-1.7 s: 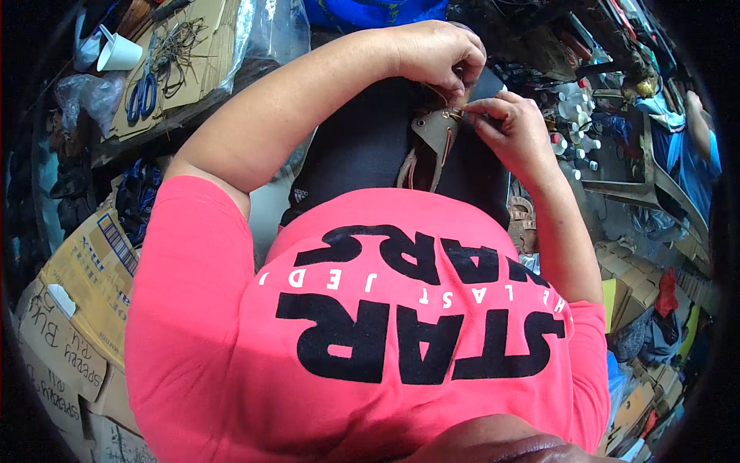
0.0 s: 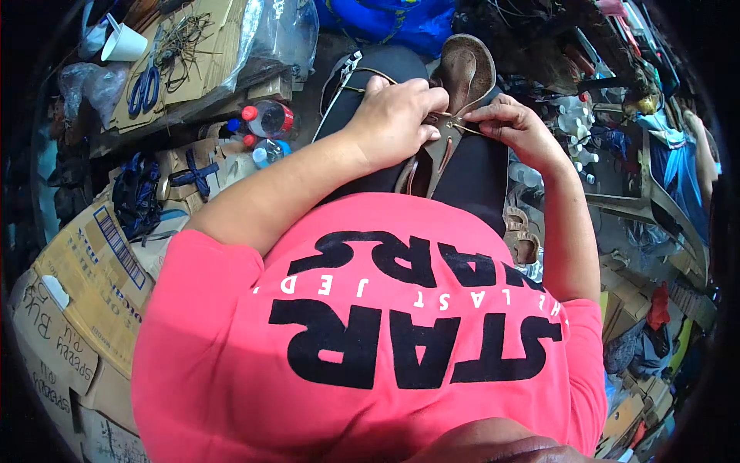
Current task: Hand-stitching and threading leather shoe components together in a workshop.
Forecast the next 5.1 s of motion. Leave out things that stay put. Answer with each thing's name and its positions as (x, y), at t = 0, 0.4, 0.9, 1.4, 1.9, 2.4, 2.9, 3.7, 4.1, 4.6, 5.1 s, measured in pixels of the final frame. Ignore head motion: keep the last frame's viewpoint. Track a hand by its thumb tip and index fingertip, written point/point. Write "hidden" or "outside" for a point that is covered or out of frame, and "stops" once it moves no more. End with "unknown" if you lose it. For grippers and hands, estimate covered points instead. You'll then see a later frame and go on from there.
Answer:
tan stitching thread: (456, 122) (460, 122) (465, 126) (466, 125) (467, 127) (438, 106) (431, 109) (450, 110) stops
left hand: (435, 136)/(433, 116) (430, 130)/(437, 129) (436, 139)/(444, 140) (439, 142)/(443, 145) (443, 141)/(445, 141) (409, 76)/(405, 67) (388, 97)/(405, 88) (430, 112)/(443, 112) (432, 108)/(447, 108) (422, 116)/(434, 114) (428, 111)/(437, 105)
right hand: (483, 131)/(467, 117) (482, 131)/(465, 117) (485, 125)/(475, 116) (492, 130)/(479, 121) (492, 142)/(478, 125) (480, 138)/(475, 126) (481, 148)/(467, 125) (488, 139)/(467, 125) (488, 133)/(470, 118) (480, 142)/(467, 121) (476, 137)/(466, 117)

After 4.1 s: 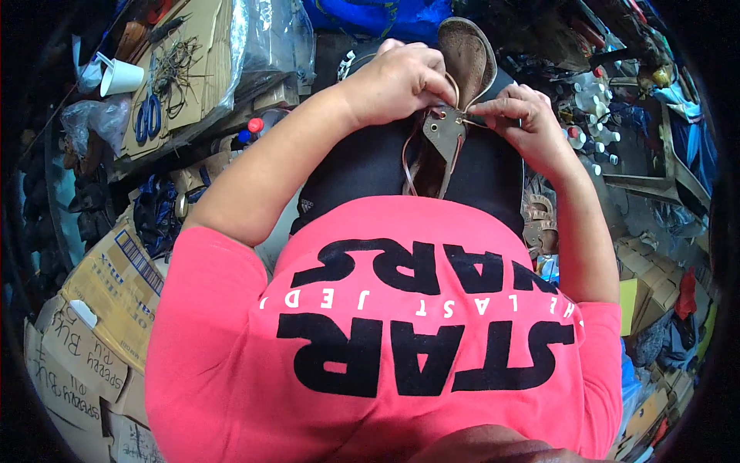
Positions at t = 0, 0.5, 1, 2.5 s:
tan stitching thread: (458, 104) (455, 106) (454, 107) (493, 106)
left hand: (434, 102)/(449, 100) (424, 111)/(435, 108) (430, 106)/(437, 98) (426, 98)/(438, 100)
right hand: (496, 122)/(475, 108) (489, 133)/(472, 112) (485, 128)/(470, 107) (533, 96)/(538, 91)

